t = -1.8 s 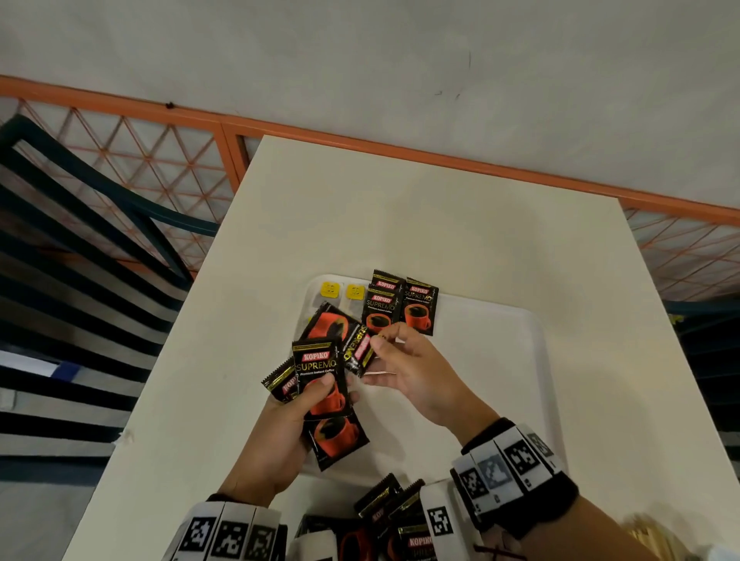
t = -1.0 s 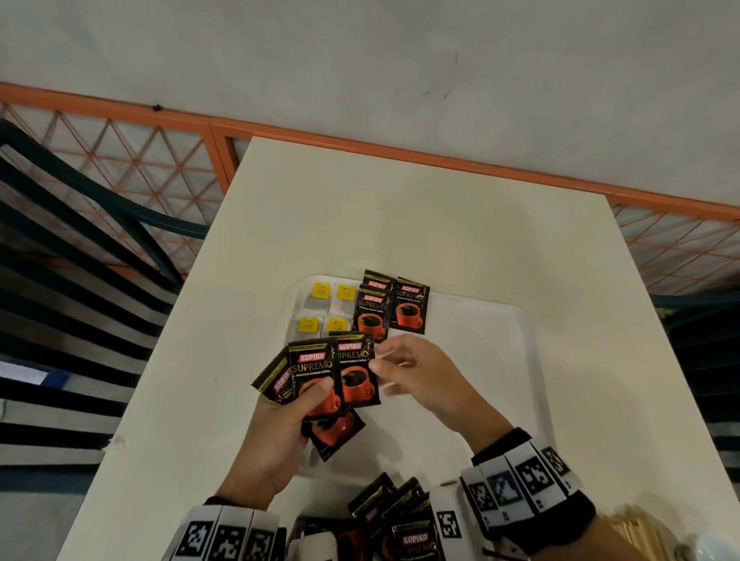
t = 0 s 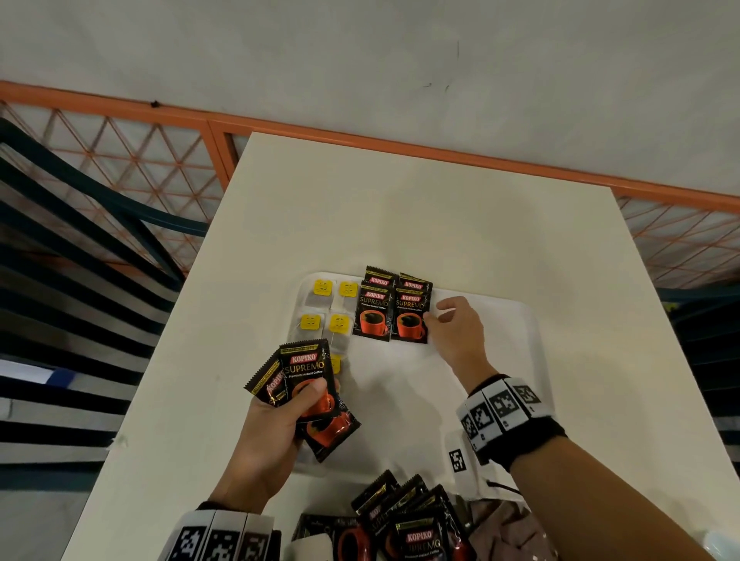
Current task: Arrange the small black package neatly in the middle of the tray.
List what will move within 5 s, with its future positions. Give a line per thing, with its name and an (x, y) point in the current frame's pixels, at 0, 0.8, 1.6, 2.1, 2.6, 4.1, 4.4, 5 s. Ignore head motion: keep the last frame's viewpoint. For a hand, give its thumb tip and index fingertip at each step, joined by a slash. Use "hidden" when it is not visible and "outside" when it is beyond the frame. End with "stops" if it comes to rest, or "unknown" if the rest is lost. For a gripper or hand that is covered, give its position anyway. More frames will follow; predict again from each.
bunch of black coffee sachets: (303, 397) (303, 404) (300, 398) (289, 387) (315, 394) hidden hidden hidden
black coffee sachet: (310, 378) (340, 363) (370, 328) (372, 318) stops
black coffee sachet: hidden (324, 422) (323, 403) (335, 388) (405, 344) (410, 317) stops
left hand: (321, 384)/(320, 360) (319, 393)/(321, 357) (316, 389)/(316, 362) (325, 378)/(324, 361) (329, 391)/(333, 371) (359, 356)/(352, 337) (365, 345)/(362, 341) (362, 346)/(353, 321)
right hand: (428, 310)/(436, 306) (349, 349)/(352, 345) (375, 322)/(393, 297) (346, 371)/(338, 363) (418, 347)/(419, 340) (423, 355)/(425, 348) (425, 343)/(433, 339) (422, 347)/(436, 337)

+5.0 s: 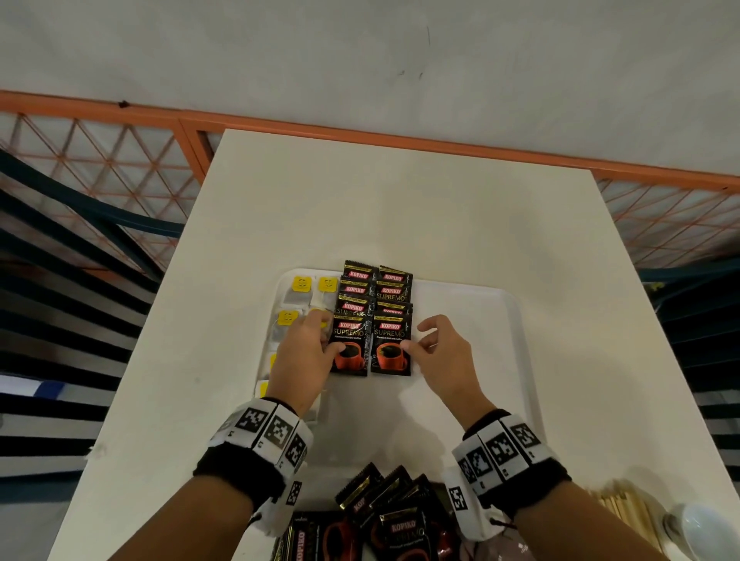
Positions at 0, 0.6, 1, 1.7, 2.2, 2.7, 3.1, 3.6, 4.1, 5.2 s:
black coffee sachet: (349, 345) (351, 326) stops
stack of black coffee sachets: (321, 538) (319, 551) (333, 538) (320, 496) (321, 517) hidden hidden hidden hidden hidden
pile of black coffee sachets: (395, 512) (393, 524) (385, 513) (391, 470) (368, 499) (277, 463) (298, 501) (285, 492) (215, 485) (253, 450)
black coffee sachet: hidden hidden hidden hidden hidden hidden outside (367, 528) (340, 416) (325, 411)
black coffee sachet: hidden hidden hidden hidden hidden hidden hidden outside (211, 528) (264, 469)
left hand: (342, 341)/(332, 316) outside/(304, 490) outside/(310, 509) (331, 554)/(307, 499) outside/(340, 463) (314, 484)/(329, 453) (331, 544)/(355, 468) (315, 510)/(322, 450) (225, 487)/(240, 449) (269, 449)/(273, 416)
right hand: (403, 338)/(417, 328) (409, 552)/(388, 476) (414, 547)/(351, 479) (384, 494)/(387, 446) (362, 508)/(334, 472) (288, 490)/(275, 497) (338, 509)/(356, 411) (366, 451)/(379, 396) (368, 386)/(369, 379) (326, 399)/(325, 421)

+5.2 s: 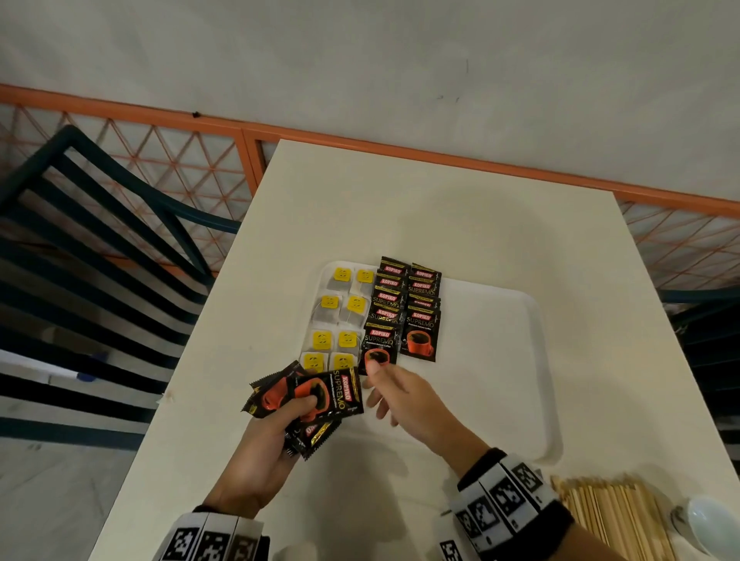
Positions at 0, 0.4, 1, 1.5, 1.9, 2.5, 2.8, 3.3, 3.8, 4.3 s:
pile of black coffee sachets: (301, 405) (321, 418) (317, 415) (317, 417) (323, 417) (339, 412) (310, 403) (309, 408) (297, 411) (310, 413)
black coffee sachet: (328, 394) (363, 374) (421, 365) (417, 358) (416, 360) (419, 347) stops
black coffee sachet: hidden hidden hidden hidden (353, 408) (371, 403) (388, 399) (360, 421) (371, 370) (374, 370)
left hand: (317, 401)/(321, 374) (350, 405)/(353, 382) (334, 416)/(337, 387) (336, 419)/(337, 398) (339, 420)/(341, 387) (364, 407)/(366, 382) (331, 402)/(337, 382) (350, 406)/(341, 380) (317, 404)/(315, 376) (332, 409)/(325, 379)
right hand: (366, 364)/(363, 385) (377, 374)/(375, 363) (434, 350)/(452, 340) (432, 340)/(449, 330) (435, 346)/(446, 338) (371, 408)/(374, 405) (385, 397)/(375, 380) (360, 382)/(378, 356) (382, 368)/(385, 365) (388, 362)/(401, 351)

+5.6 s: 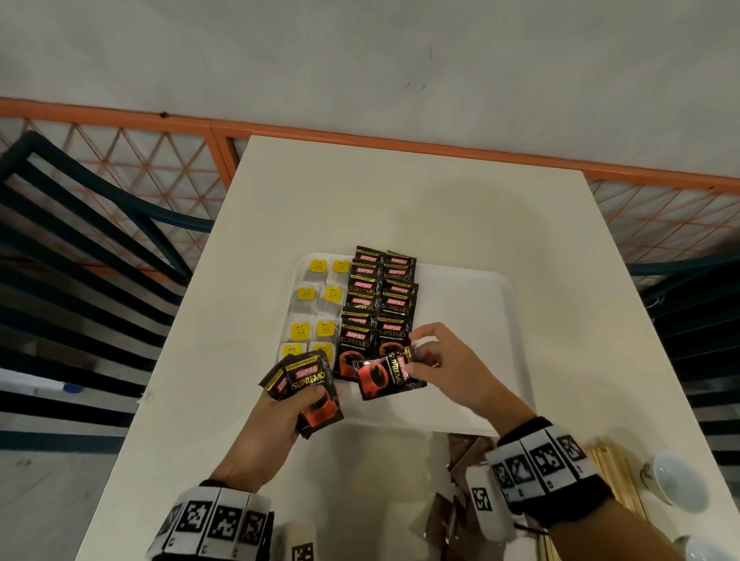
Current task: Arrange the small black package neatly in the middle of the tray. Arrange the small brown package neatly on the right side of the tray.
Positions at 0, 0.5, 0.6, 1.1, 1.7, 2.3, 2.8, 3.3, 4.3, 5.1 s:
pile of black coffee sachets: (301, 391) (306, 397) (305, 397) (318, 391) hidden hidden hidden hidden hidden hidden
black coffee sachet: (390, 374) (391, 359) (392, 359) (393, 344) stops
black coffee sachet: hidden (287, 392) (287, 392) (300, 386) (347, 381) stops
black coffee sachet: (313, 390) (322, 397) (322, 397) (339, 392) (396, 384) (391, 386) (397, 393) stops
bunch of brown sugar packets: (459, 500) (459, 500) (459, 500) (459, 500) (459, 500) (459, 500) (459, 500) outside outside outside
left hand: (320, 392)/(323, 363) (334, 401)/(325, 372) (327, 399)/(323, 375) (335, 383)/(335, 367) (344, 386)/(349, 371) (347, 384)/(338, 364) (376, 427)/(380, 417) outside/(471, 506) (433, 527)/(418, 451) (391, 498)/(383, 495)
right hand: (405, 366)/(406, 341) (393, 331)/(382, 315) (393, 329)/(380, 313) (359, 359)/(362, 365) (405, 379)/(408, 379) (400, 379)/(413, 367) (444, 399)/(449, 397) outside/(497, 489) (458, 534)/(459, 436) (427, 505)/(416, 471)

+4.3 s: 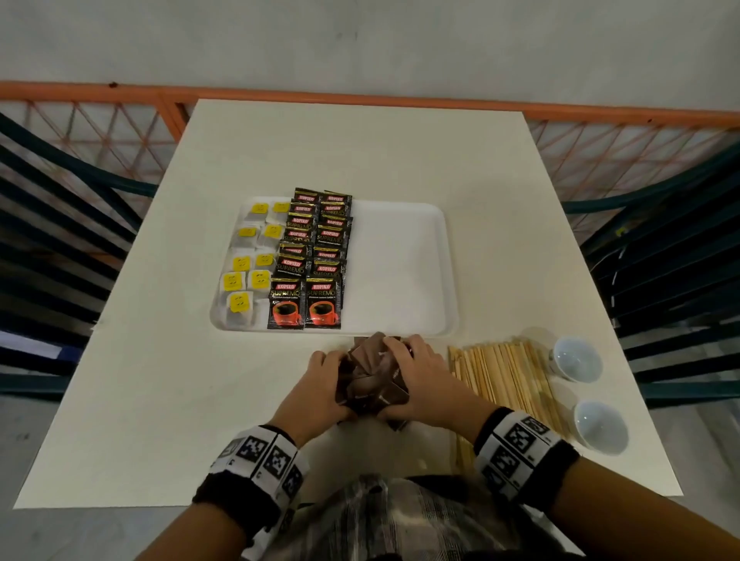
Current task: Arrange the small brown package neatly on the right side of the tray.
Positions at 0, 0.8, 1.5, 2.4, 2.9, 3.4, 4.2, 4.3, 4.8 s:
bunch of brown sugar packets: (373, 376) (324, 374) (329, 326) (247, 377) (228, 378) (288, 344) (261, 316) (260, 317) (271, 302)
few brown sugar packets: hidden (349, 395) (349, 395) (320, 381) (304, 355) hidden hidden hidden hidden
left hand: (358, 412)/(348, 355) (313, 384)/(303, 379) (311, 312)/(334, 320) (263, 356)/(264, 343) (250, 357)/(255, 342) (302, 320)/(309, 300) (288, 281)/(318, 271) (288, 277)/(322, 269) (261, 262)/(320, 255)
right hand: (376, 412)/(382, 337) (340, 382)/(335, 360) (333, 328)/(338, 313) (321, 418)/(321, 364) (339, 347)/(320, 331) (342, 291)/(330, 264) (286, 339)/(290, 305) (282, 342)/(291, 307) (278, 330)/(283, 286)

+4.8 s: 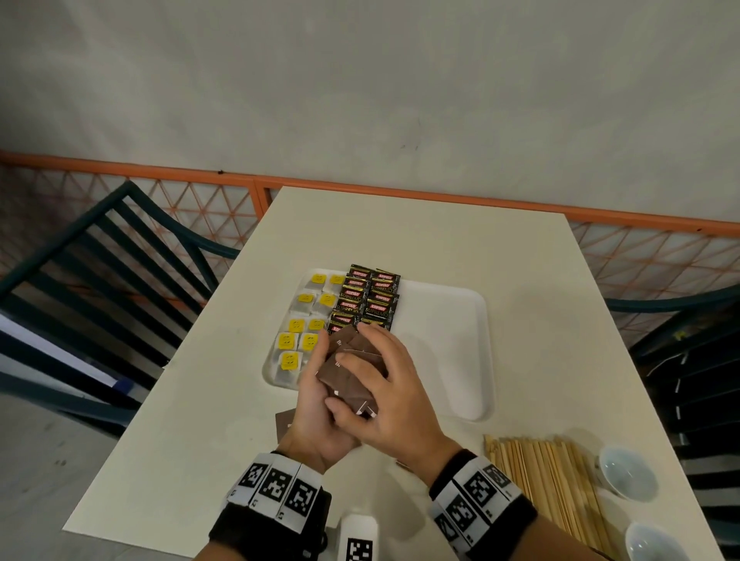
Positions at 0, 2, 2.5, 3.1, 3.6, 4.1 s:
bunch of brown sugar packets: (350, 370) (292, 339) (295, 353) (298, 368) (326, 318) (321, 326)
brown sugar packet: hidden (404, 301) (413, 276) (410, 276) (389, 246) (389, 246)
brown sugar packet: hidden (296, 332) (298, 346) (299, 360) (337, 311) (365, 309)
left hand: (323, 330)/(372, 329) (292, 334)/(313, 322) unknown
right hand: (328, 392)/(337, 353) (418, 317)/(417, 313) (423, 287)/(427, 283) (426, 278)/(436, 275) (335, 313)/(349, 302) (367, 308)/(364, 299)

